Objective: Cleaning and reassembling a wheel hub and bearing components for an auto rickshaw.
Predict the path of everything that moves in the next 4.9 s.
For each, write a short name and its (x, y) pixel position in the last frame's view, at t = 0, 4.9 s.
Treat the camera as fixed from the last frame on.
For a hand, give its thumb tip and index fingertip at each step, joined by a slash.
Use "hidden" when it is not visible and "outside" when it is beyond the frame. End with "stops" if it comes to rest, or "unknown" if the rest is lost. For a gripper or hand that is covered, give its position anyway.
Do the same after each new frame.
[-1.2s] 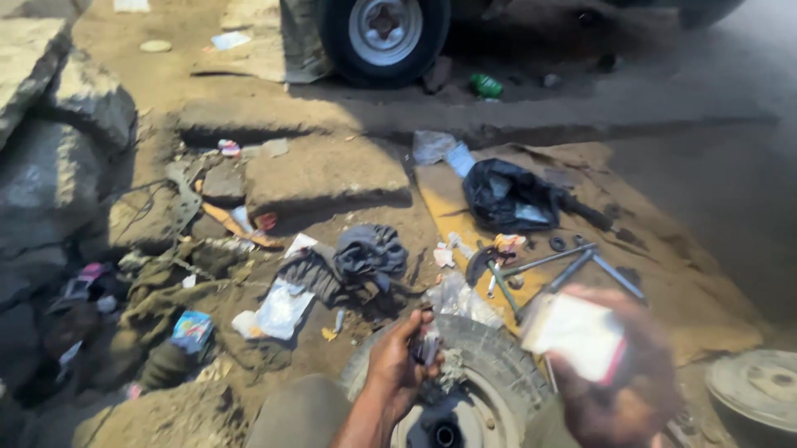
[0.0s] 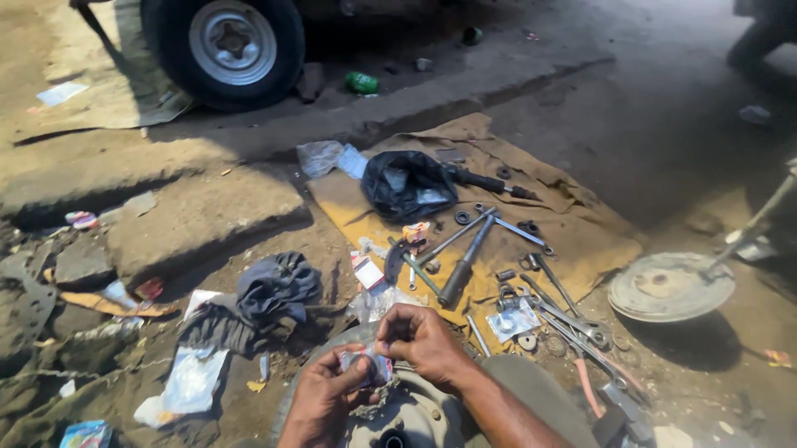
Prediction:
right hand: (379, 351)/(382, 338) outside

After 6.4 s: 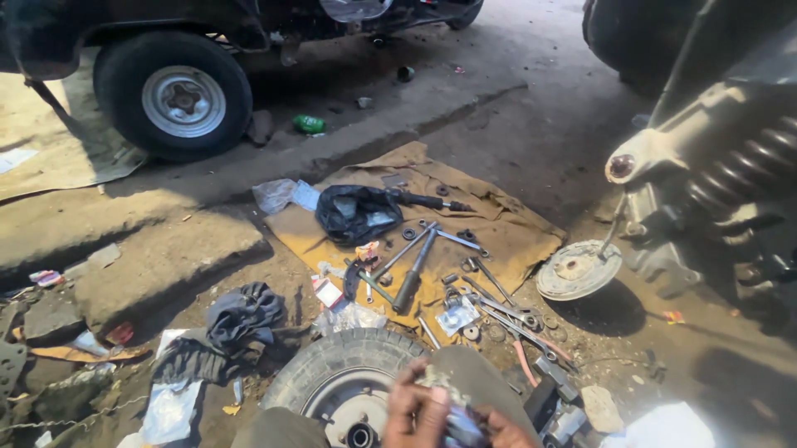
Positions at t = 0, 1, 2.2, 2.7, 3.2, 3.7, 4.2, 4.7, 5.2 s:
steel ball bearing: (461, 426) (383, 398) (365, 389) (370, 388) (375, 402) (374, 404) (370, 398) (376, 401) (381, 397)
clear plastic bearing wrapper: (458, 423) (385, 396) (357, 394) (364, 391) (386, 401) (384, 403) (386, 398) (389, 405) (395, 411)
thin metal blade: hidden (419, 397) (375, 372) (387, 380) (399, 370) (400, 394) (398, 388) (396, 415) (412, 389)
small greasy rag: (438, 381) (573, 407) stops
left hand: (431, 393)/(432, 396) (390, 396)/(392, 390) (383, 385)/(376, 351) (377, 395)/(384, 373) (404, 408)/(389, 364) (385, 402)/(384, 384) (392, 405)/(391, 381) (364, 379)/(381, 387) (363, 384)/(377, 386)
right hand: (478, 444)/(474, 405) (424, 406)/(420, 386) (381, 374)/(384, 363) (376, 397)/(384, 394) (389, 398)/(391, 373) (382, 413)/(383, 407) (386, 398)/(380, 378) (397, 416)/(380, 408) (383, 406)/(388, 382)

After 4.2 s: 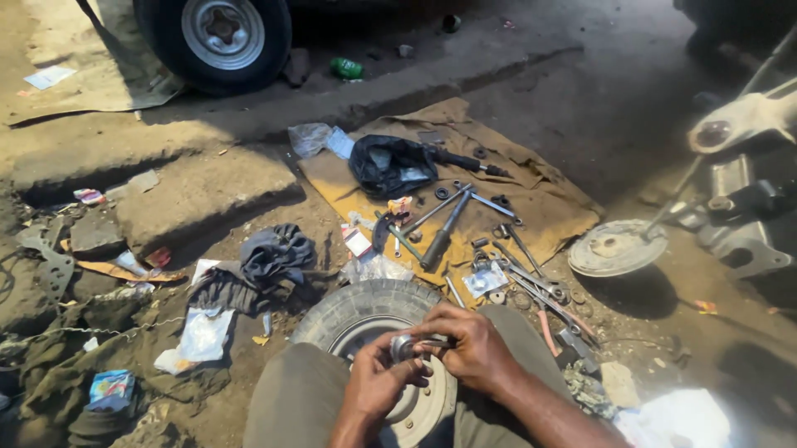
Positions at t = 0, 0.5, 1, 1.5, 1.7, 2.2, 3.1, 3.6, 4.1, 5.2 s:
steel ball bearing: (402, 347) (406, 351) (411, 348) (457, 332) (446, 337) (365, 345) (399, 358) (397, 354) (399, 354) hidden
clear plastic bearing wrapper: (401, 353) (403, 360) (408, 367) (246, 308) stops
thin metal blade: (432, 341) (428, 365) (442, 345) (485, 324) (483, 326) (543, 304) (614, 385) (605, 415) hidden hidden
hammer with dark handle: (575, 346) (575, 346) (575, 346) (575, 346) (575, 346) (575, 346) (575, 346) (575, 346) (584, 336) (653, 428)
left hand: (422, 356)/(421, 335) (395, 330)/(411, 339) (394, 334)/(407, 338) (344, 346)/(323, 307) (442, 373)/(430, 329) (390, 337)/(376, 345) (402, 378)/(400, 361) (398, 374)/(392, 357) (404, 362)/(396, 345) (393, 383)/(393, 379)
right hand: (419, 348)/(415, 329) (428, 366)/(414, 357) (413, 357)/(418, 335) (454, 335)/(447, 307) (449, 337)/(445, 320) (512, 307)/(509, 303) (588, 370)/(586, 370) (597, 401)/(593, 399) (557, 343)/(580, 345) (615, 445)/(623, 447)

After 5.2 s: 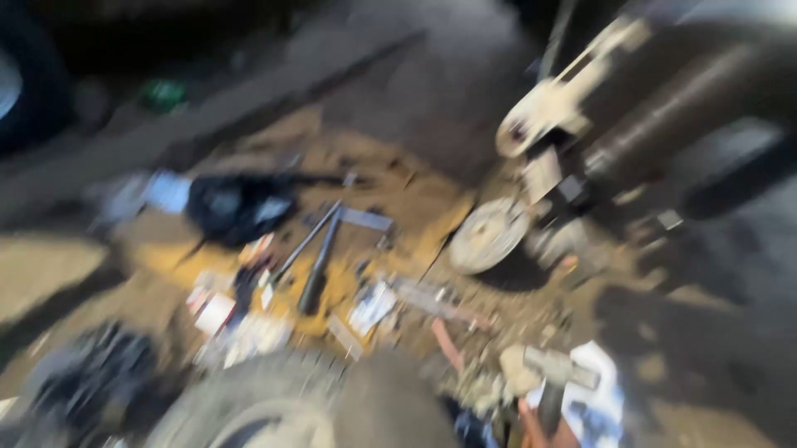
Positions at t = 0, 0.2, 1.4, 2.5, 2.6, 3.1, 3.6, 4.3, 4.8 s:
hammer with dark handle: (559, 370) (634, 328) (294, 334) (311, 393) (301, 392) (304, 375) (316, 371) (314, 367) (304, 390)
left hand: (302, 411)/(303, 405) (298, 405)/(300, 397) (267, 427)/(245, 430) (177, 428)/(151, 406) (185, 428)/(154, 404) (193, 429)/(150, 404) (200, 430)/(151, 406) (199, 430)/(153, 403) (200, 437)/(156, 407)
right hand: (528, 404)/(535, 402) (560, 328)/(566, 323) (270, 411)/(294, 375) outside/(296, 417) outside/(304, 416) (305, 435)/(298, 384) (301, 425)/(306, 387) (291, 424)/(290, 384) (302, 439)/(298, 393)

